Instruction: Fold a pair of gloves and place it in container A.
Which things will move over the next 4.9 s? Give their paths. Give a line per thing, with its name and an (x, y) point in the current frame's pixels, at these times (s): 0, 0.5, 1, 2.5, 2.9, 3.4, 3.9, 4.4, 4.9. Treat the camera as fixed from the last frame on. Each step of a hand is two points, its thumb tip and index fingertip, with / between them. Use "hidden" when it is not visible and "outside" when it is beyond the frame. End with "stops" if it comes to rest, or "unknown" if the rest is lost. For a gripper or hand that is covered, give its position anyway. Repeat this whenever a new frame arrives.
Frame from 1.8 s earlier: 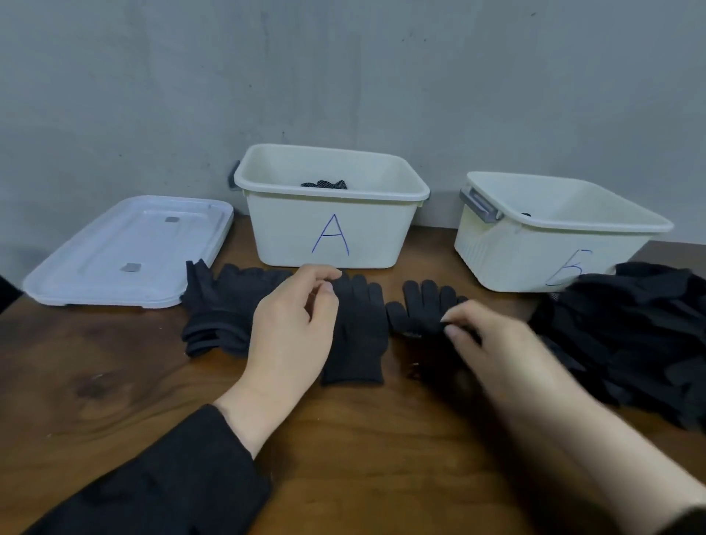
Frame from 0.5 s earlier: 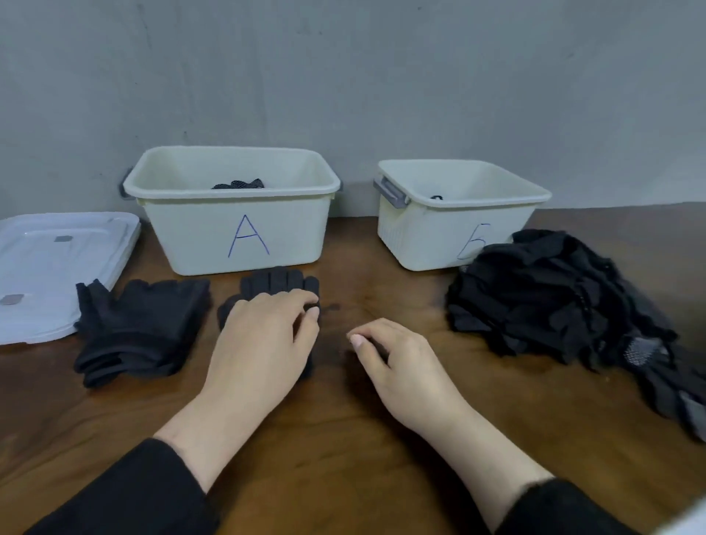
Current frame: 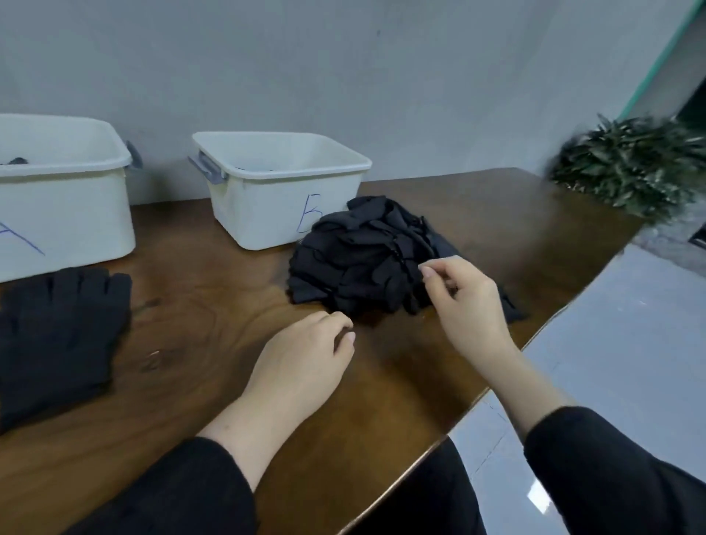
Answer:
black dotted knit glove: (57, 336) (57, 336) (57, 336) (57, 336) (57, 336) (57, 336) (57, 336) (74, 315) (127, 283)
black dotted knit glove: (507, 307) (483, 310) (485, 314) (177, 317) (183, 290) (180, 203) (114, 306) (131, 305) (131, 305)
left hand: (349, 322)/(353, 312) (360, 337)/(364, 317) (358, 337)/(364, 317) (180, 296)/(190, 300) (178, 306)/(192, 278) (72, 299)/(90, 282) (92, 375)/(92, 371) (83, 366)/(93, 371) (81, 244)/(107, 253)
right hand: (427, 270)/(418, 267) (496, 291)/(493, 280) (490, 302)/(489, 301) (214, 237)/(249, 246) (208, 197)/(221, 210) (222, 141)/(224, 156) (176, 338)/(175, 325) (168, 342)/(157, 333) (199, 281)/(177, 288)

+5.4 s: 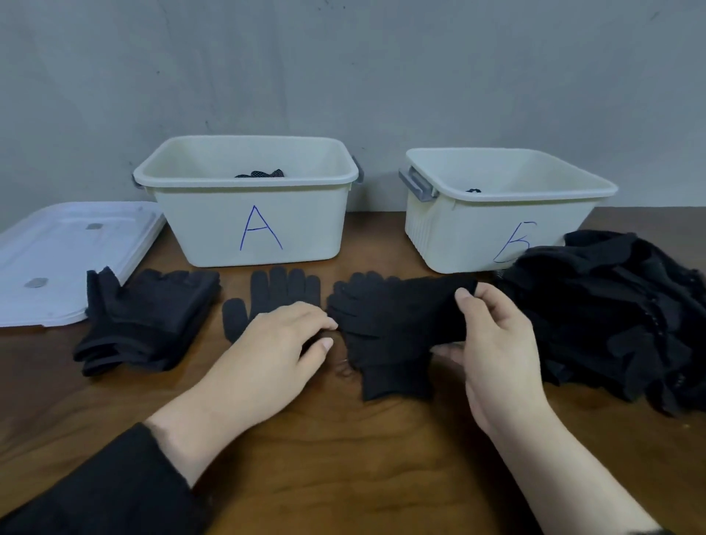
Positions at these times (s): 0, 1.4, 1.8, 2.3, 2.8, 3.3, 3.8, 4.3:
black dotted knit glove: (414, 309) (364, 323) (375, 326) (382, 322) (375, 321) (379, 321) (380, 317) (386, 324)
left hand: (330, 334)/(342, 318) (332, 326)/(345, 310) (362, 353)/(373, 330) (395, 385)/(398, 355) (373, 343)/(376, 315) (362, 348)/(377, 323) (375, 363)/(373, 334) (375, 341)/(384, 307)
right hand: (463, 290)/(443, 301) (382, 395)/(375, 377) (412, 415)/(397, 378) (412, 366)/(403, 362) (404, 354)/(398, 319) (401, 351)/(396, 333) (404, 366)/(393, 334) (413, 345)/(406, 335)

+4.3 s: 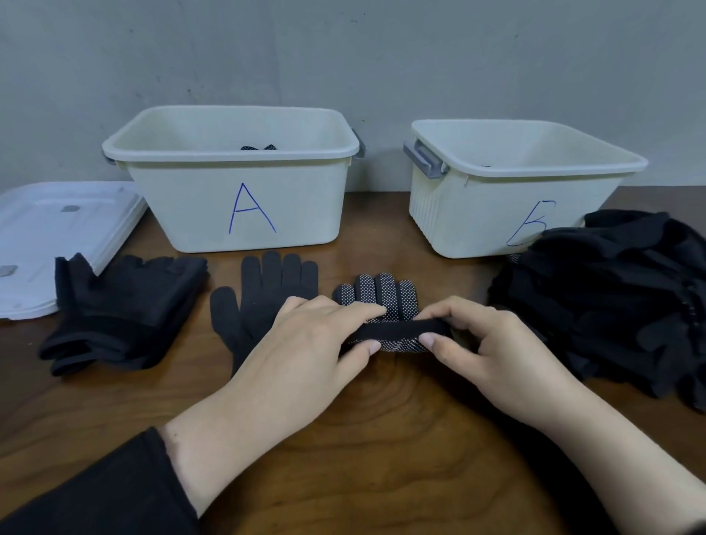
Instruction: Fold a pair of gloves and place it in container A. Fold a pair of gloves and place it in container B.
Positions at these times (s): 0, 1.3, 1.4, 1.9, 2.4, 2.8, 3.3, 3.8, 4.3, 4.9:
black dotted knit glove: (392, 318) (382, 311) (385, 310) (390, 316) (392, 323) (381, 294) (221, 85) (199, 154) (188, 146) (188, 146)
left hand: (378, 335)/(389, 297) (366, 342)/(364, 306) (366, 336)/(369, 296) (361, 305)/(368, 281) (360, 326)/(373, 294) (251, 211)/(272, 199) (112, 182)/(122, 166) (91, 166)/(123, 147) (269, 180)/(287, 155) (422, 278)/(439, 259)
right hand: (421, 339)/(414, 328) (400, 326)/(392, 301) (406, 320)/(395, 300) (412, 302)/(404, 299) (380, 323)/(371, 301) (381, 301)/(373, 292) (206, 77)/(212, 86) (185, 135)/(207, 145) (325, 159)/(317, 177) (485, 271)/(461, 262)

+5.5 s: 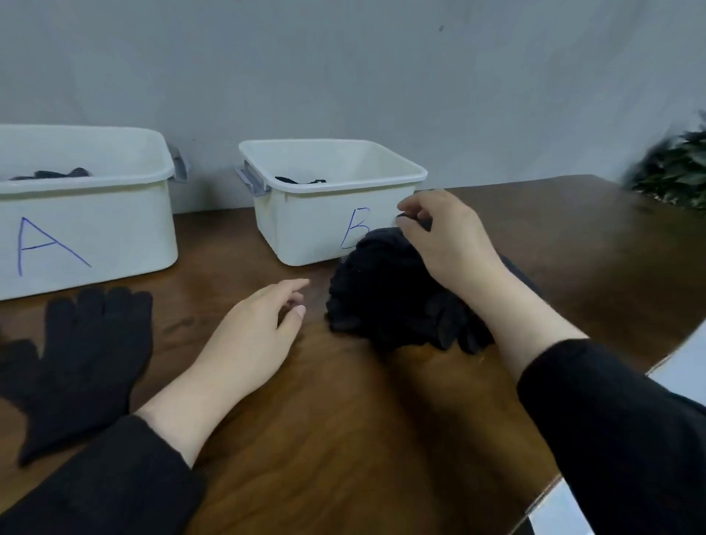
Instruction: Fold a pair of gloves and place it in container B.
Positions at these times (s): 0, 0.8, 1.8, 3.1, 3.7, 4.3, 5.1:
black fingerless 5.11 glove: outside outside outside outside outside (172, 251) (212, 306)
black fingerless 5.11 glove: (408, 226) (420, 162) (211, 306) (166, 336) stops
left hand: (299, 302)/(308, 273) (302, 289)/(308, 257) (192, 326)/(202, 276) outside outside (66, 249)/(125, 238) (201, 341)/(217, 332)
right hand: (404, 217)/(400, 209) (444, 113)/(435, 121) (268, 271)/(239, 273) outside outside (216, 255)/(202, 231) (241, 284)/(267, 293)

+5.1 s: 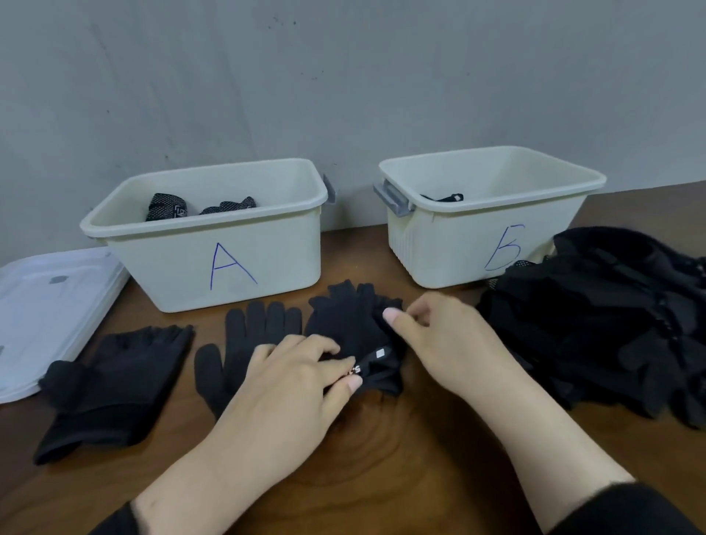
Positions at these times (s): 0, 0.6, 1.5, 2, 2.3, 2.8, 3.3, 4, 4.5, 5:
black fingerless 5.11 glove: (355, 331) (352, 323) (411, 281) (476, 223) (507, 150) (465, 133) (445, 197) (445, 191) stops
black fingerless 5.11 glove: (384, 382) (383, 374) (412, 352) hidden hidden hidden hidden hidden hidden hidden
left hand: (355, 372)/(361, 358) (368, 384)/(368, 341) (389, 283)/(404, 253) (442, 231)/(469, 194) (392, 161)/(394, 141) (387, 208)/(406, 167) (389, 206)/(407, 163) (504, 304)/(520, 282) (544, 372)/(553, 343) (555, 376)/(555, 339)
right hand: (386, 311)/(408, 320) (371, 334)/(371, 316) (442, 241)/(462, 226) (491, 190)/(458, 230) (526, 133)/(502, 142) (476, 117)/(472, 118) (445, 198)/(471, 187) (574, 153)/(590, 180) outside outside

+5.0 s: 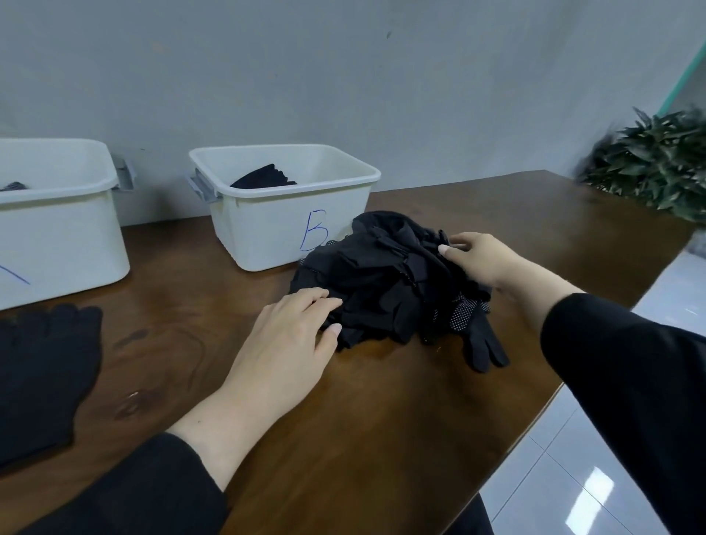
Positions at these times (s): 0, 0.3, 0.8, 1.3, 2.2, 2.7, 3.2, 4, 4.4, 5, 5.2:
black fingerless 5.11 glove: outside outside outside outside outside outside outside (76, 275) (179, 267) (194, 320) (189, 323)
black fingerless 5.11 glove: (458, 268) (458, 264) (401, 212) (177, 254) (180, 309) (198, 311) stops
left hand: (333, 321)/(338, 295) (333, 317)/(334, 295) (304, 284)/(290, 238) (92, 273)/(99, 255) (64, 349)/(92, 337) outside outside outside (80, 251)/(105, 261) (161, 349)/(164, 316) (161, 347)/(169, 317)
right hand: (438, 246)/(447, 240) (454, 239)/(452, 257) (409, 151)/(404, 176) (196, 229)/(179, 234) (134, 373)/(135, 362) outside outside (68, 295)/(81, 272) (192, 251)/(205, 211) (199, 285)/(239, 310) (165, 307)/(231, 324)

